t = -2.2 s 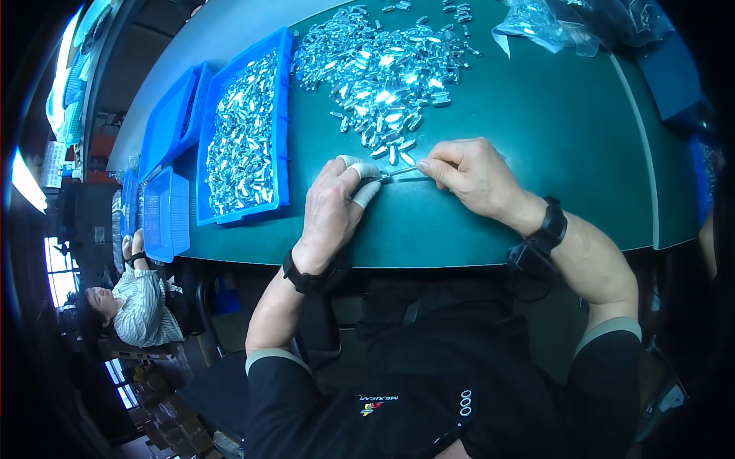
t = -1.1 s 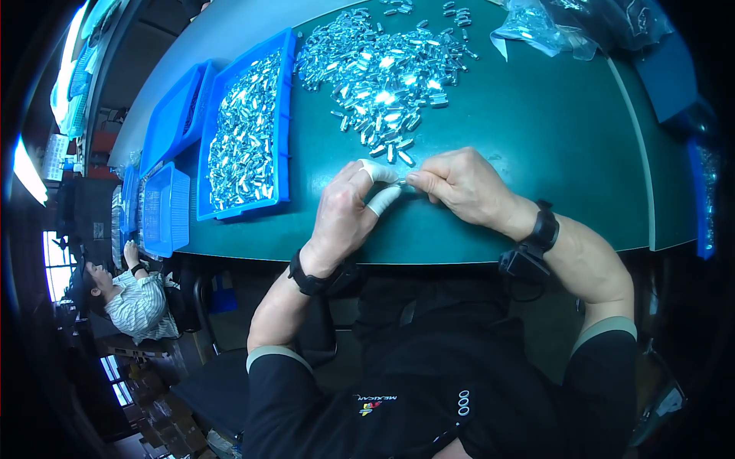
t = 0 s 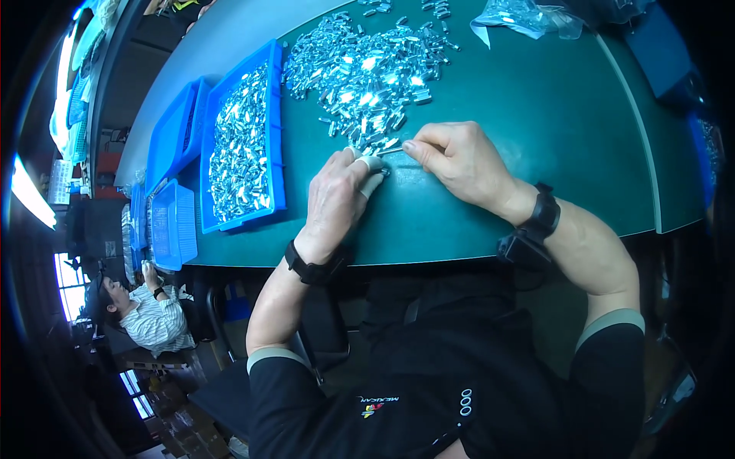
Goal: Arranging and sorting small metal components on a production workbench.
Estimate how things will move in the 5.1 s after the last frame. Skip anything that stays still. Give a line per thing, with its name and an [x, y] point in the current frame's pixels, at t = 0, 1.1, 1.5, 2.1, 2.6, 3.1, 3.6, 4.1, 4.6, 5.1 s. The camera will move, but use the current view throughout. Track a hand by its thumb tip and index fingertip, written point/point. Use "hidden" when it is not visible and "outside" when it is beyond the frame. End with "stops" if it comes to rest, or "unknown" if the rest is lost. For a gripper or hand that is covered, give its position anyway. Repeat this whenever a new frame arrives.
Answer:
thin metal tweezers: [394, 150] [386, 161] [405, 134] [404, 152] [403, 158] [403, 152] [433, 171] [443, 163] [431, 120] [412, 138]
small oval metal component: [384, 171] [337, 166] hidden hidden hidden hidden hidden hidden hidden hidden
small oval metal component: hidden hidden hidden [387, 156] [385, 163] [392, 155] [414, 172] [407, 168] [271, 126] hidden
left hand: [377, 178]/[379, 166] [332, 173]/[325, 162] [339, 160]/[334, 140] [383, 173]/[381, 157] [381, 173]/[376, 163] [389, 164]/[384, 153] [410, 180]/[399, 171] [408, 174]/[395, 168] [272, 136]/[262, 133] [378, 172]/[375, 161]
right hand: [407, 144]/[420, 155] [397, 161]/[418, 173] [415, 131]/[430, 140] [415, 147]/[432, 156] [413, 150]/[431, 158] [414, 149]/[428, 164] [436, 167]/[441, 170] [450, 149]/[456, 163] [446, 105]/[449, 129] [427, 131]/[432, 147]

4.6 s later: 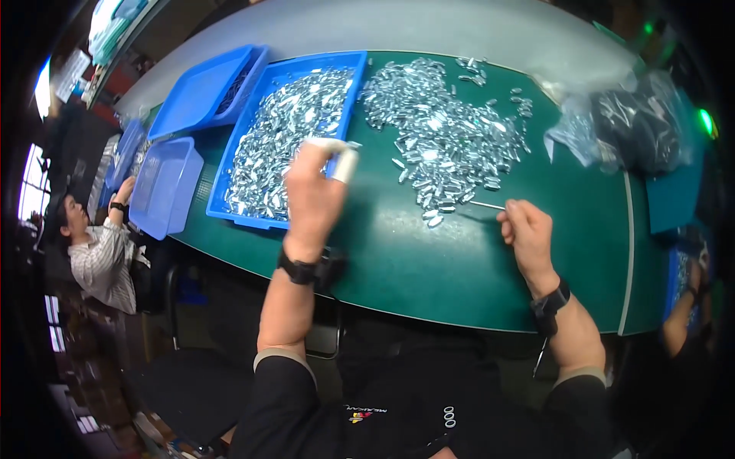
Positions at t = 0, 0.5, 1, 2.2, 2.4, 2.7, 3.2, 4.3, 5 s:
thin metal tweezers: [490, 207] [470, 216] [463, 222] [461, 241] [460, 235] [477, 211] [474, 215] [460, 226] [458, 235]
small oval metal component: hidden [442, 219] [440, 223] [454, 242] [447, 238] hidden hidden hidden hidden
small oval metal component: hidden hidden hidden hidden hidden hidden [439, 217] [438, 228] [446, 237]
left hand: [349, 156]/[343, 148] [430, 233]/[433, 223] [429, 229]/[432, 220] [446, 248]/[448, 239] [437, 240]/[440, 232] [325, 181]/[327, 168] [430, 227]/[436, 215] [432, 234]/[433, 223] [438, 241]/[446, 230]
right hand: [510, 201]/[500, 219] [487, 216]/[482, 229] [480, 224]/[479, 230] [469, 237]/[475, 253] [473, 227]/[472, 245] [494, 206]/[484, 229] [490, 210]/[480, 231] [477, 224]/[475, 239] [471, 236]/[470, 243]

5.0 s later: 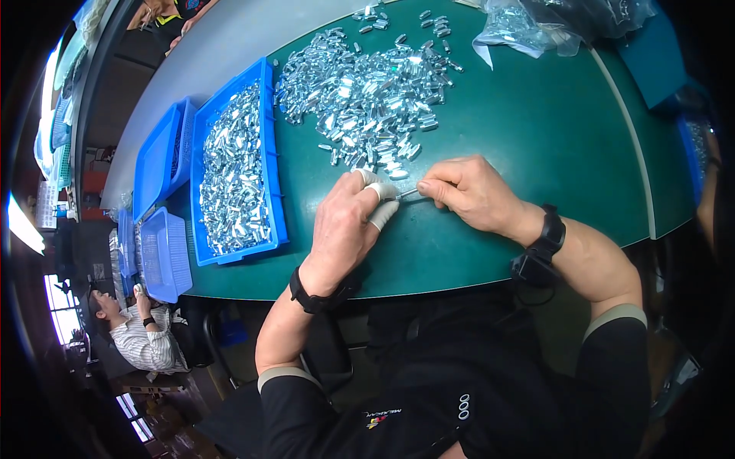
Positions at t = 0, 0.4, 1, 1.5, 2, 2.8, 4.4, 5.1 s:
thin metal tweezers: [410, 192] [409, 200] [416, 155] [408, 171] [401, 183] [403, 190] [404, 197] [410, 164]
small oval metal component: hidden hidden hidden [376, 180] [365, 185] [385, 195] [398, 198] hidden
left hand: [391, 206]/[392, 192] [398, 211]/[397, 199] [254, 198]/[244, 186] [367, 191]/[369, 173] [360, 197]/[359, 183] [378, 205]/[378, 188] [395, 210]/[393, 185] [270, 198]/[259, 180]
right hand: [423, 187]/[428, 194] [416, 198]/[428, 205] [430, 149]/[436, 176] [421, 164]/[434, 184] [417, 180]/[427, 187] [417, 182]/[423, 192] [412, 189]/[420, 205] [424, 147]/[429, 181]

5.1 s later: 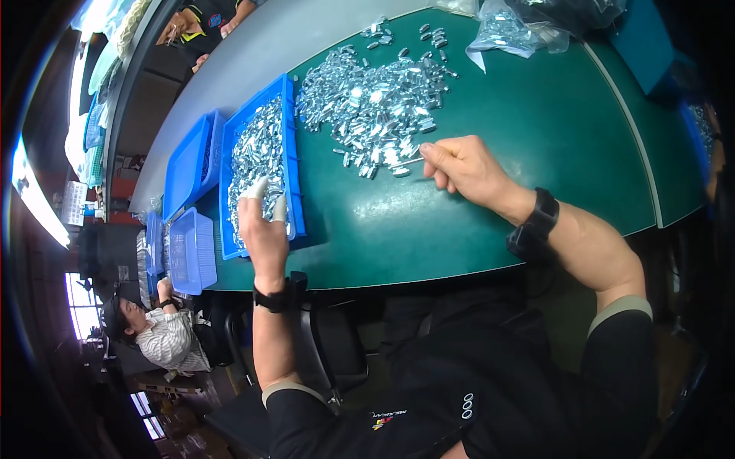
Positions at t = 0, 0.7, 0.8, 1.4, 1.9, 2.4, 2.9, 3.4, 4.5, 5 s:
thin metal tweezers: [410, 162] [411, 173] [409, 173] [416, 165] [425, 165] [421, 162] [414, 177] [420, 162] [410, 183] [411, 191]
small oval metal component: hidden [382, 173] [387, 185] [393, 167] [393, 167] [396, 165] [400, 181] hidden hidden hidden
small oval metal component: hidden hidden hidden hidden hidden hidden hidden hidden [391, 193] [409, 195]
left hand: [289, 197]/[280, 180] [377, 185]/[372, 178] [379, 193]/[378, 186] [387, 170]/[385, 157] [387, 170]/[385, 160] [392, 167]/[389, 157] [404, 181]/[400, 170] [310, 176]/[302, 163] [386, 200]/[381, 190] [405, 200]/[400, 190]
right hand: [421, 146]/[429, 178] [421, 161]/[430, 184] [421, 162]/[429, 184] [432, 158]/[432, 177] [438, 158]/[438, 177] [435, 159]/[436, 172] [427, 166]/[436, 192] [432, 153]/[436, 179] [422, 173]/[430, 190] [416, 181]/[432, 200]

